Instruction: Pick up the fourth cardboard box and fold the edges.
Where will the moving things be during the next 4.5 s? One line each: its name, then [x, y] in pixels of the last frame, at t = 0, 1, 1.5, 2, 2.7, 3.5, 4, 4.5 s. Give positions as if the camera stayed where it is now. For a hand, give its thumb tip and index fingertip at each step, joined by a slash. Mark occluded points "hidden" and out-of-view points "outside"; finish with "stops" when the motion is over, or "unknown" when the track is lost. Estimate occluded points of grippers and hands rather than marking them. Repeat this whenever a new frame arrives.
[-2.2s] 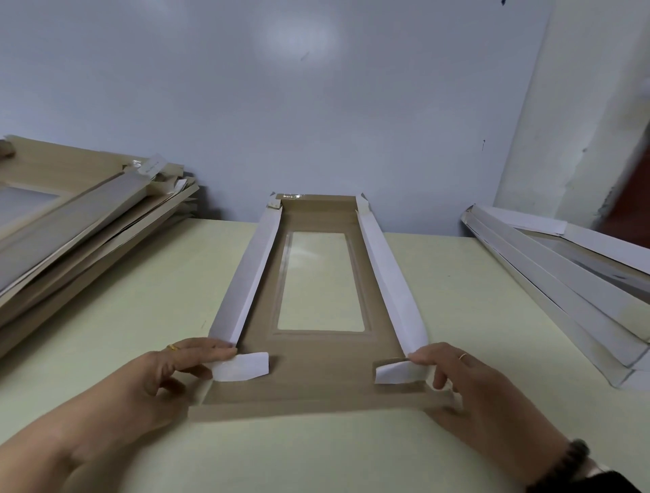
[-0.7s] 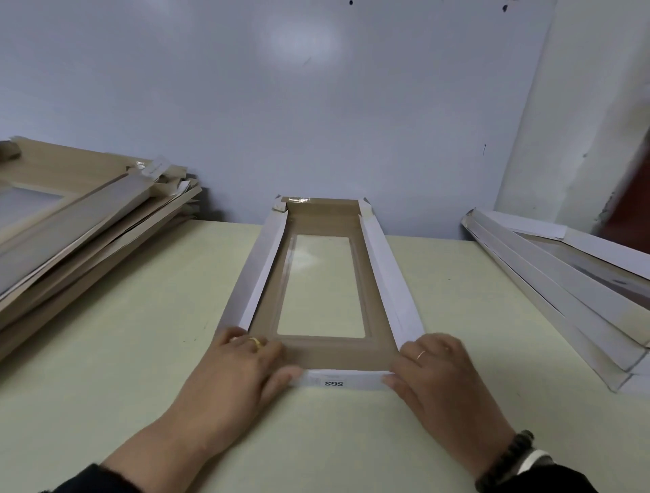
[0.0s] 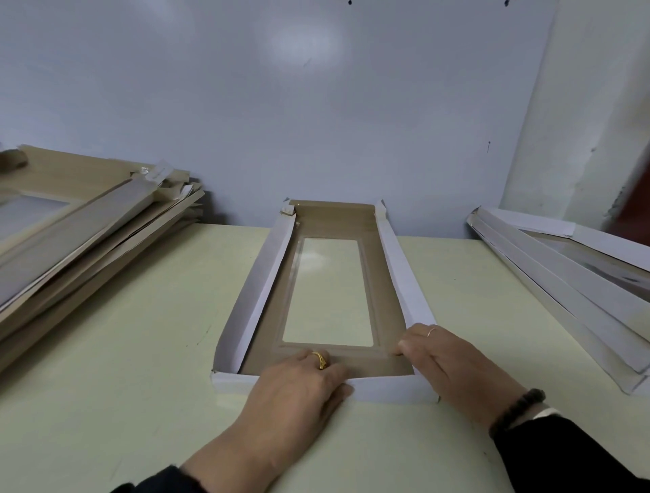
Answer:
white and brown cardboard box with window: [329, 297] [336, 295] [338, 293] [344, 296] [356, 301] [344, 294] [339, 296] [318, 296]
left hand: [349, 388]/[333, 406] [297, 391]/[274, 375] [294, 371]/[247, 379] [244, 364]/[230, 368] [287, 375]/[319, 353] [292, 372]/[316, 320] [257, 354]/[277, 357] [361, 455]/[349, 443]
right hand: [400, 338]/[403, 363] [415, 360]/[444, 377] [411, 364]/[442, 380] [441, 369]/[411, 369] [362, 352]/[358, 353] [361, 402]/[387, 394] [396, 417]/[377, 355] [355, 470]/[364, 423]

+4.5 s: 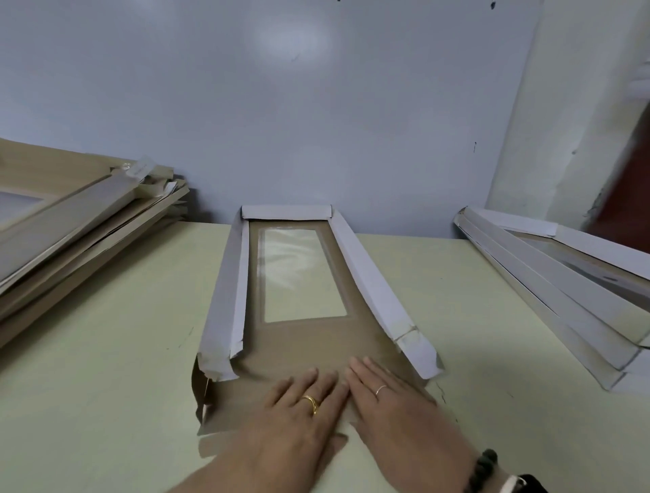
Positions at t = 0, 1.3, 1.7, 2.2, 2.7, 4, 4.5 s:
left hand: [347, 457]/[336, 444] [232, 391]/[274, 353] [290, 378]/[292, 336] [266, 329]/[271, 334] [292, 339]/[282, 304] [304, 381]/[303, 332] [204, 329]/[231, 328]
right hand: [342, 471]/[351, 423] [367, 391]/[353, 363] [347, 388]/[343, 349] [367, 333]/[373, 355] [333, 351]/[328, 309] [337, 374]/[343, 347] [369, 412]/[372, 404]

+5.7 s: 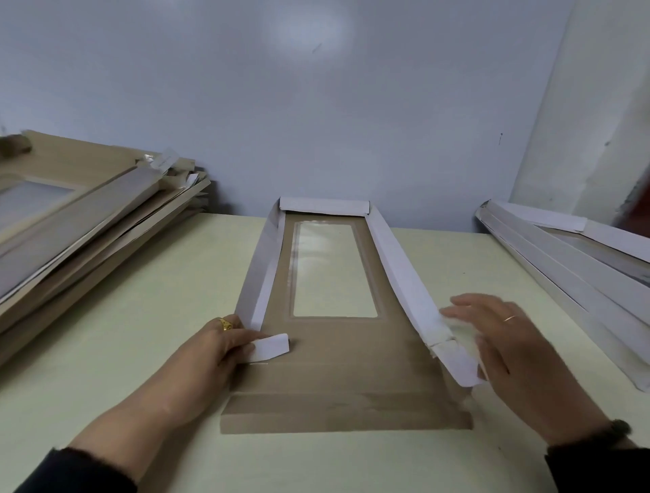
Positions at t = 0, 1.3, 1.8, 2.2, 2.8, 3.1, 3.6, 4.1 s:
left hand: [252, 336]/[287, 342] [231, 344]/[266, 347] [256, 344]/[267, 345] [263, 327]/[246, 336] [296, 337]/[297, 342] [352, 369]/[330, 372] [343, 377]/[329, 378] [343, 372]/[324, 376]
right hand: [487, 343]/[444, 317] [439, 400]/[411, 343] [427, 346]/[439, 344] [419, 351]/[414, 335] [404, 356]/[426, 371] [367, 354]/[391, 381] [379, 362]/[368, 338] [378, 358]/[414, 364]

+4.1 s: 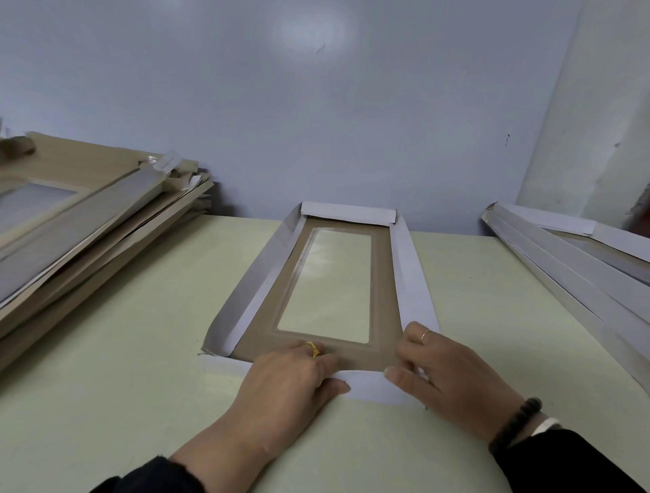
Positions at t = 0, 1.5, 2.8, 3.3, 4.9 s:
white and brown cardboard box with window: [330, 292] [344, 288] [345, 286] [343, 279] [568, 210]
left hand: [347, 381]/[327, 385] [276, 358]/[301, 329] [283, 350]/[249, 357] [276, 340]/[250, 325] [336, 365]/[353, 356]
right hand: [384, 368]/[421, 374] [417, 356]/[434, 358] [412, 356]/[421, 355] [423, 348]/[440, 311] [593, 279]/[608, 308]

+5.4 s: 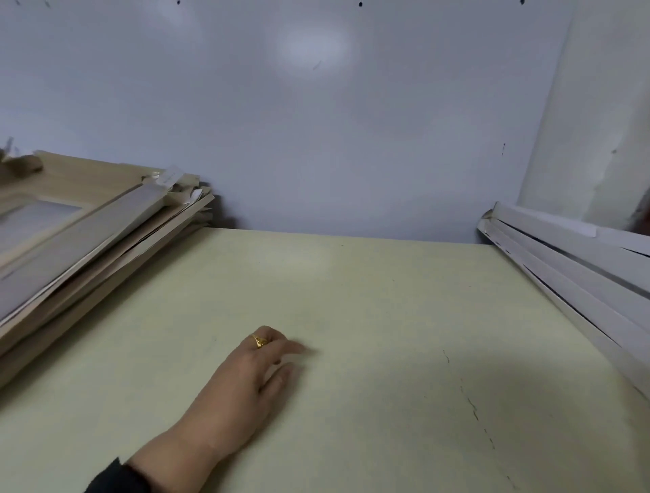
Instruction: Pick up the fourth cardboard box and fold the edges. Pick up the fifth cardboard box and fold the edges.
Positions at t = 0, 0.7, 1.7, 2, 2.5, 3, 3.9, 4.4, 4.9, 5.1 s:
white and brown cardboard box with window: [576, 229] [600, 240] stops
flat brown cardboard box blank with window: [61, 217] [61, 217] hidden hidden hidden [261, 263] [321, 300] [321, 299] [325, 305] [325, 305]

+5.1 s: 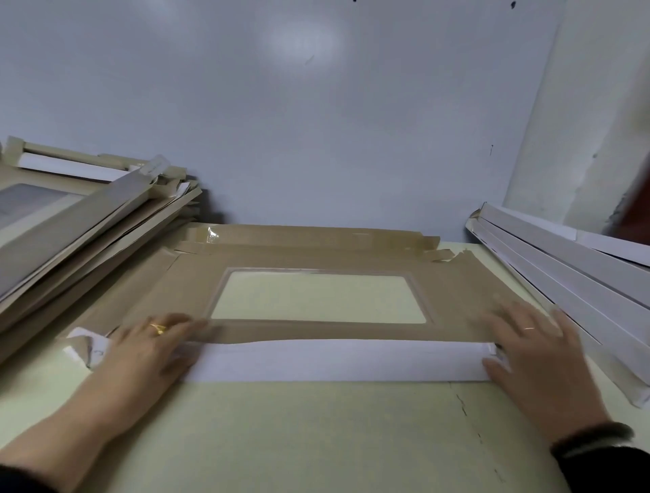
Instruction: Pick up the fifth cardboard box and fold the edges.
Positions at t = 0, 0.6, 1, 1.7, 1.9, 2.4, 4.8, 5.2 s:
left hand: [194, 362]/[208, 333] [281, 381]/[297, 339] [189, 389]/[208, 351] [160, 340]/[128, 358] [175, 337]/[133, 353] [302, 357]/[307, 318] unknown
right hand: [494, 372]/[489, 332] [385, 381]/[368, 340] [460, 381]/[448, 347] [479, 354]/[514, 369] [482, 358]/[512, 366] [382, 362]/[348, 329] unknown

